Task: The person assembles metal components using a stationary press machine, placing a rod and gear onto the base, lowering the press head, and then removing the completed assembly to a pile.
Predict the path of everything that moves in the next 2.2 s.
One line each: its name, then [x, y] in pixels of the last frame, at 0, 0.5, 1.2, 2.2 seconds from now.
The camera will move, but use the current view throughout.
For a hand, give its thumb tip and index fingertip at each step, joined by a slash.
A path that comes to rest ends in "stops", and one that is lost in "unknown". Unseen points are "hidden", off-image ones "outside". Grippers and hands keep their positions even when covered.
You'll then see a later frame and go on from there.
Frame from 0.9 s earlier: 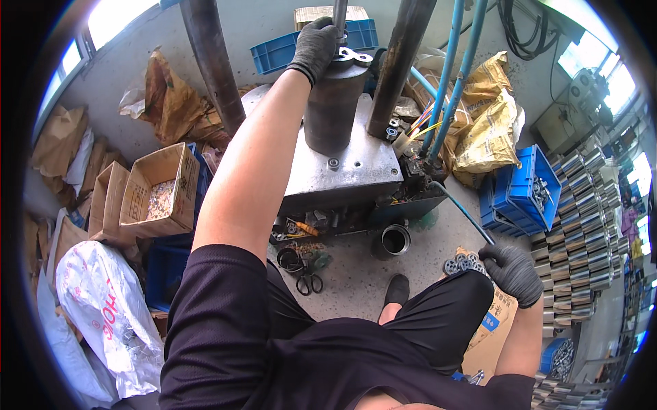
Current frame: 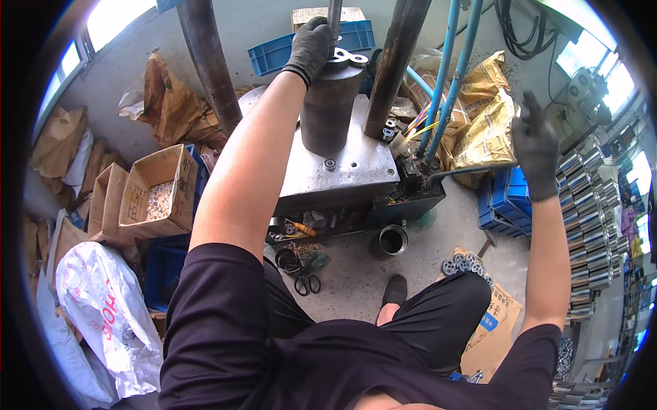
press control lever with ball knob: [475, 169] [479, 152] [493, 158] hidden
left hand: [326, 31]/[338, 28] [303, 20]/[309, 26] [513, 67]/[479, 25] unknown
right hand: [517, 119]/[525, 92] [496, 77]/[509, 79] [500, 106]/[509, 103] [387, 241]/[389, 222]

